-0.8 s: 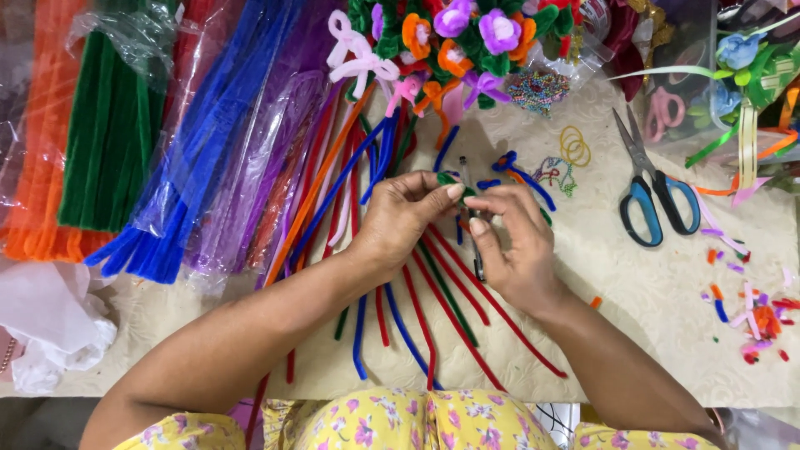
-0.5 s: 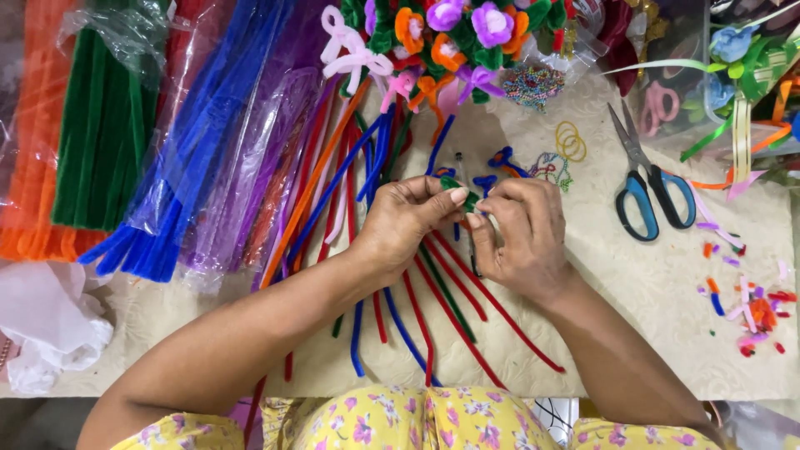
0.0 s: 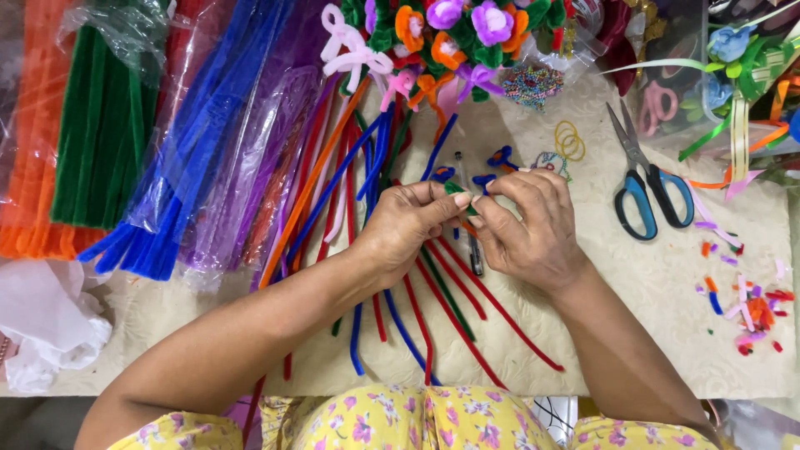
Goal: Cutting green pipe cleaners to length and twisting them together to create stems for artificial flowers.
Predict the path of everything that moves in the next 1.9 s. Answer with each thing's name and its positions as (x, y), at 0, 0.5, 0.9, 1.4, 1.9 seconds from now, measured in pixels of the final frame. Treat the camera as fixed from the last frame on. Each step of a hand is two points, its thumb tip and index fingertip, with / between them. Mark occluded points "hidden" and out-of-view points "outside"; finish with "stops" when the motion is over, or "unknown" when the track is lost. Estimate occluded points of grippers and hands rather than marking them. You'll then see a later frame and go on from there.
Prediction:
small twisted green pipe cleaner: (460, 196) (463, 201) (452, 182) (450, 181) (454, 190)
left hand: (465, 198)/(462, 206) (472, 206)/(471, 203) (453, 184)/(454, 186) (455, 183)/(454, 190) (464, 194)/(463, 192)
right hand: (475, 211)/(478, 204) (489, 200)/(484, 210) (485, 204)/(480, 185) (477, 215)/(468, 184) (473, 206)/(469, 188)

